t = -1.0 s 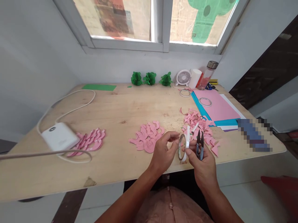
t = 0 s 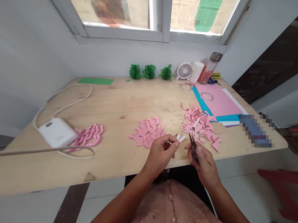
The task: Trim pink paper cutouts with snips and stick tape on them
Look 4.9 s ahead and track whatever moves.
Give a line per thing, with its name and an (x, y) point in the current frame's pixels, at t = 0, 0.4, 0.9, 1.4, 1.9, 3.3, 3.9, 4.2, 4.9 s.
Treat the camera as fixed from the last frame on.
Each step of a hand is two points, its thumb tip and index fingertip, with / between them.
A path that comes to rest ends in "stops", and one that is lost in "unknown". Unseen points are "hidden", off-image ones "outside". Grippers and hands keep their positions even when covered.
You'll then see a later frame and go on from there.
white tape roll: (175, 140) (175, 143) (174, 142) (176, 142) (179, 144) (176, 147) (176, 149) stops
blue-handled thread snips: (194, 147) (190, 149) (188, 148) (187, 149) (187, 148) (187, 147) (187, 148) stops
left hand: (180, 143)/(179, 148) (180, 146)/(179, 152) (180, 145)/(177, 151) (180, 147)/(177, 152) (182, 150)/(179, 156) (181, 151)/(181, 157) (182, 152)/(182, 159) (182, 152)/(183, 160) (181, 150)/(180, 157)
right hand: (196, 146)/(186, 149) (191, 151)/(183, 154) (190, 151)/(183, 153) (189, 153)/(185, 160) (189, 153)/(185, 161) (189, 152)/(183, 157) (189, 152)/(185, 160) (189, 153)/(188, 162) (190, 153)/(184, 158)

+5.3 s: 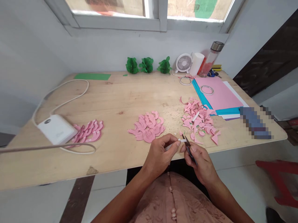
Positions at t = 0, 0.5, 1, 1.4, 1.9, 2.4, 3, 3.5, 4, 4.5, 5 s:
left hand: (180, 143)/(179, 149) (180, 143)/(180, 149) (182, 145)/(182, 151) (180, 145)/(181, 151) (182, 146)/(186, 146) (181, 145)/(183, 150) (179, 146)/(181, 150) (180, 146)/(182, 150) (181, 145)/(182, 150) (181, 146)/(181, 149) (179, 144)/(179, 149)

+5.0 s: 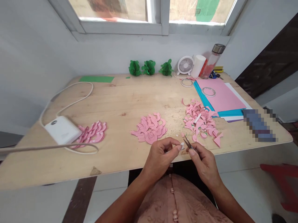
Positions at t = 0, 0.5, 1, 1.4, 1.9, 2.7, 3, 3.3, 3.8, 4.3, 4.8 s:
left hand: (181, 146)/(181, 151) (179, 142)/(181, 143) (179, 142)/(180, 147) (181, 143)/(181, 147) (181, 143)/(180, 146) (182, 143)/(181, 145) (183, 143)/(181, 147) (183, 143)/(181, 147) (183, 143)/(182, 147) (180, 141)/(180, 143) (181, 141)/(180, 143)

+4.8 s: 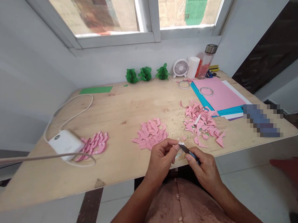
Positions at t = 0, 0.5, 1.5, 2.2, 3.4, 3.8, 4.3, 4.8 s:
white tape roll: (177, 154) (177, 154) (177, 152) (176, 148) (178, 147) (178, 158) (178, 160) (175, 157)
blue-handled thread snips: (188, 151) (188, 151) (190, 149) (191, 141) (196, 139) (193, 143) (191, 144) (186, 140)
left hand: (181, 146)/(180, 147) (181, 146)/(181, 148) (181, 145)/(181, 149) (182, 149)/(183, 141) (183, 148)/(182, 147) (184, 144)/(182, 150) (183, 144)/(183, 144) (180, 141)/(178, 143)
right hand: (186, 156)/(187, 161) (186, 155)/(185, 157) (189, 153)/(187, 155) (182, 144)/(180, 145) (184, 143)/(186, 145) (185, 143)/(184, 147) (185, 145)/(183, 144) (187, 145)/(184, 149)

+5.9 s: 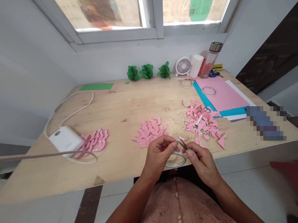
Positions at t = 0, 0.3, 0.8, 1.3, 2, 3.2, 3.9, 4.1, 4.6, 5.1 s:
left hand: (179, 143)/(177, 145) (179, 143)/(177, 146) (176, 142)/(174, 145) (176, 142)/(175, 144) (179, 143)/(176, 145) (180, 142)/(176, 146) (182, 142)/(178, 147) (183, 143)/(179, 148) (183, 145)/(180, 149) (185, 146)/(181, 149)

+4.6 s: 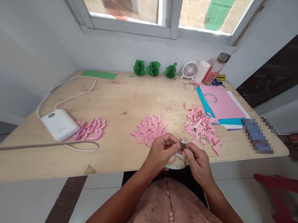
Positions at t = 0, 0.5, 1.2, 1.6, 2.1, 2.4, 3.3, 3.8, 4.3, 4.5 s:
white tape roll: (176, 161) (176, 162) (181, 157) (187, 159) (187, 158) (188, 157) (186, 160) stops
blue-handled thread snips: (184, 146) (187, 147) (196, 146) (194, 145) (193, 145) (193, 145) (190, 148) stops
left hand: (184, 145)/(180, 149) (185, 147)/(180, 149) (188, 140)/(184, 144) (195, 145)/(190, 148) (193, 142)/(189, 146) (192, 142)/(188, 145) (193, 148)/(190, 149) stops
right hand: (184, 150)/(180, 156) (184, 150)/(182, 156) (193, 148)/(191, 151) (191, 149)/(189, 153) (192, 149)/(188, 151) (191, 149)/(188, 153) (189, 152)/(185, 155) stops

